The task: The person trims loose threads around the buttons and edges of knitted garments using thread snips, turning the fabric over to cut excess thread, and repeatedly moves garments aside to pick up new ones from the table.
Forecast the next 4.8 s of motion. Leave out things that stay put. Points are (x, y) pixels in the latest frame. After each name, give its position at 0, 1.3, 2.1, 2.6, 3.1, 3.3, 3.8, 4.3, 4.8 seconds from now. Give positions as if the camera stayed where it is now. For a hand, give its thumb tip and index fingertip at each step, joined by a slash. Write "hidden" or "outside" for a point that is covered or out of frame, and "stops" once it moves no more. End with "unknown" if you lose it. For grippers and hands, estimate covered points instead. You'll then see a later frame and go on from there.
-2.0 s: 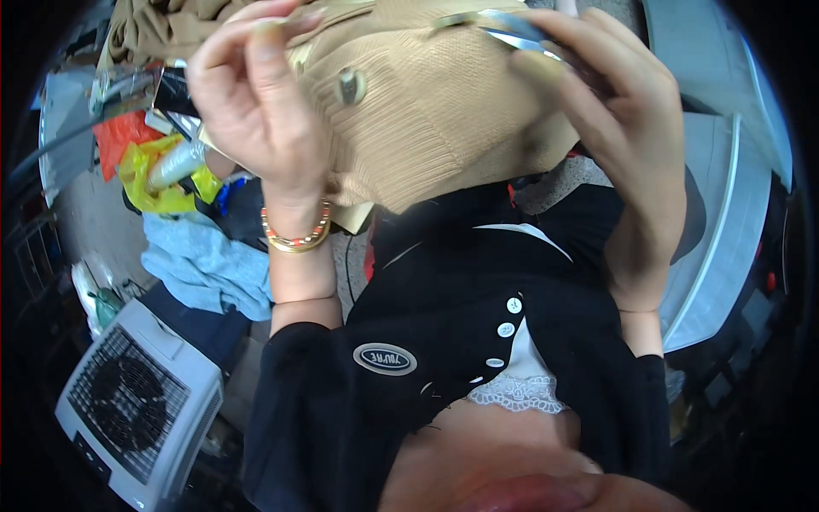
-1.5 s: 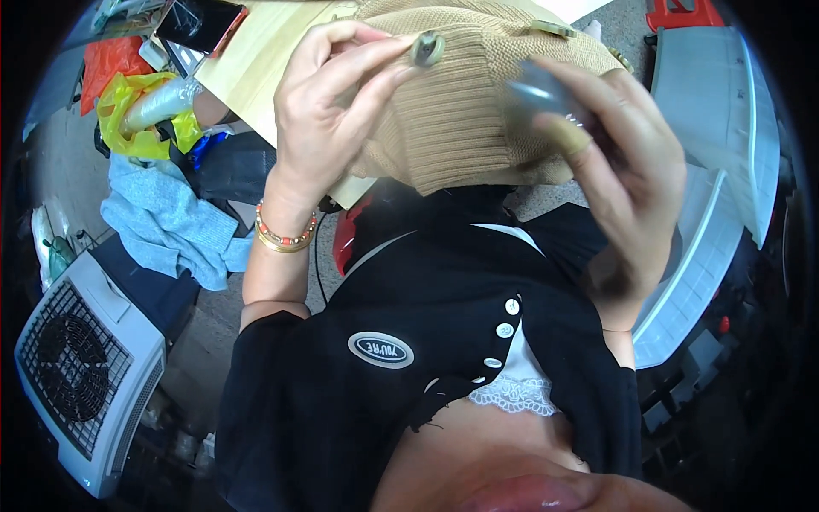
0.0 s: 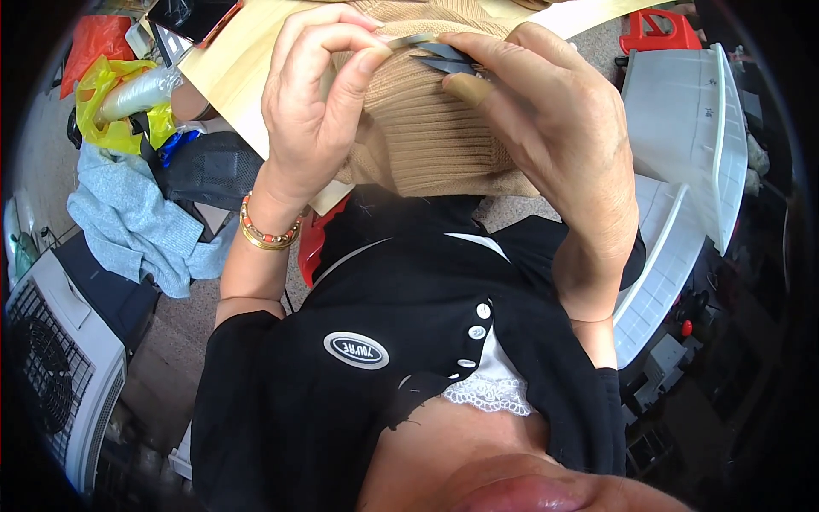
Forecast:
thread snips: (454, 60) (607, 94) (519, 222) (548, 153) (489, 119) (483, 117) (600, 170) (545, 210) (517, 196)
tan knitted cardigan: (429, 115) (464, 108) (454, 104) (446, 126) (442, 134) (437, 137) (465, 167) (458, 173) (449, 158)
left hand: (369, 56)/(372, 41) (377, 71)/(376, 56) (288, 26)/outside (347, 72)/(328, 13) (382, 97)/(364, 22) (382, 99)/(364, 26) (321, 85)/(299, 34) (441, 181)/(452, 188) (447, 170)/(457, 175)
right hand: (467, 87)/(463, 35) (589, 105)/(596, 72) (512, 216)/(538, 207) (528, 172)/(561, 138) (477, 146)/(496, 103) (476, 143)/(490, 102) (572, 164)/(593, 137) (535, 223)/(566, 184) (518, 205)/(538, 173)

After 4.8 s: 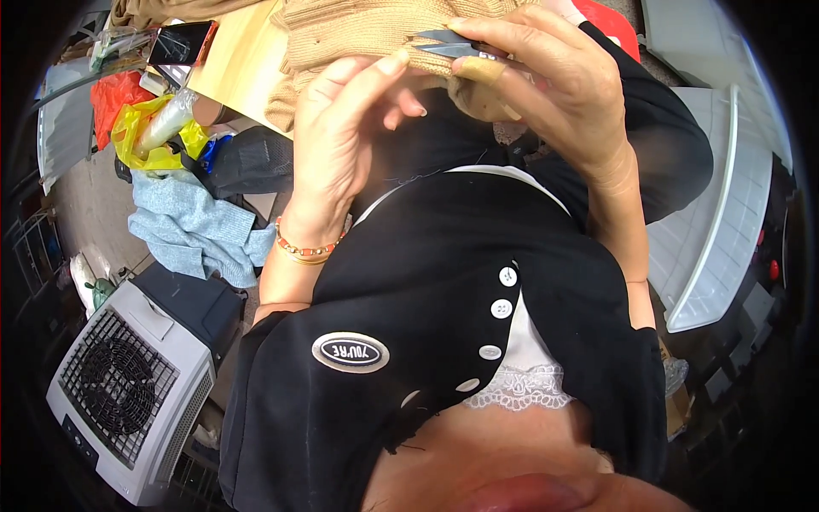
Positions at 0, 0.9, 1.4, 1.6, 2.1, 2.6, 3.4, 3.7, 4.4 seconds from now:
thread snips: (458, 46) (471, 37) (509, 17) (504, 17) outside outside (527, 15) (542, 63) hidden
tan knitted cardigan: (377, 45) (403, 42) (414, 14) (404, 14) (400, 24) (407, 22) (424, 39) (412, 43) (408, 33)
left hand: (388, 58)/(413, 65) (382, 55)/(393, 50) outside outside outside outside (343, 34)/(359, 29) (427, 80)/(426, 64) (487, 96)/(489, 88)
right hand: (472, 59)/(461, 11) (484, 50)/(487, 4) (500, 49)/outside (497, 42)/outside (469, 25)/outside outside (524, 33)/outside (530, 85)/(538, 42) (582, 106)/(594, 75)

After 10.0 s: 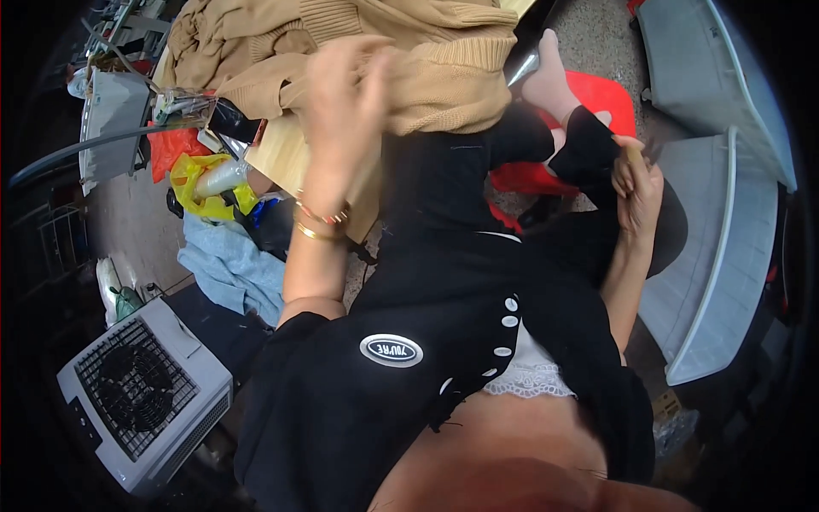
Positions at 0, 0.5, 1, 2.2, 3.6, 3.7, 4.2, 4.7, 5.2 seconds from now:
thread snips: (649, 154) (610, 121) (529, 114) (523, 112) (515, 130) (511, 129) (506, 119) (513, 101) (502, 90)
tan knitted cardigan: (403, 70) (408, 71) (418, 115) (409, 121) (401, 108) (399, 109) (400, 108) (412, 110) (421, 122)
left hand: (391, 58)/(384, 50) (343, 27)/(361, 23) (441, 95)/(465, 90) (439, 118)/(454, 99) (427, 105)/(423, 93) (420, 103)/(416, 91) (417, 102)/(421, 96) (433, 109)/(436, 95) (450, 112)/(459, 99)
right hand: (632, 148)/(614, 136) (571, 121)/(557, 84) (500, 131)/(489, 120) (494, 114)/(477, 116) (464, 152)/(468, 115) (462, 155)/(466, 113) (473, 127)/(466, 113) (486, 107)/(458, 83) (474, 105)/(465, 101)

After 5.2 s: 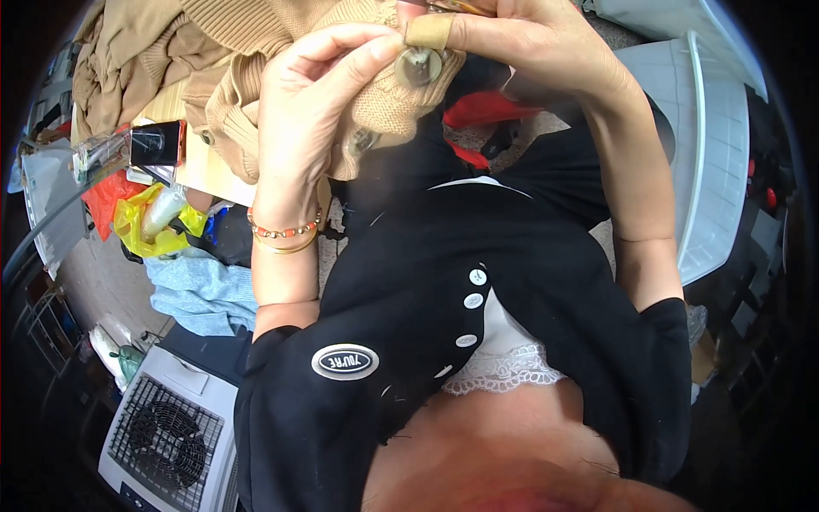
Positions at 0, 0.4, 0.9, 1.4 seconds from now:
thread snips: (448, 5) (450, 6) (456, 4) (477, 5)
left hand: (383, 49)/(391, 31) (380, 49)/(401, 34) (373, 56)/(397, 38) (377, 55)/(398, 51)
right hand: (414, 30)/(400, 30) (412, 33)/(376, 20) (408, 29)/(373, 19) (420, 26)/(396, 10)

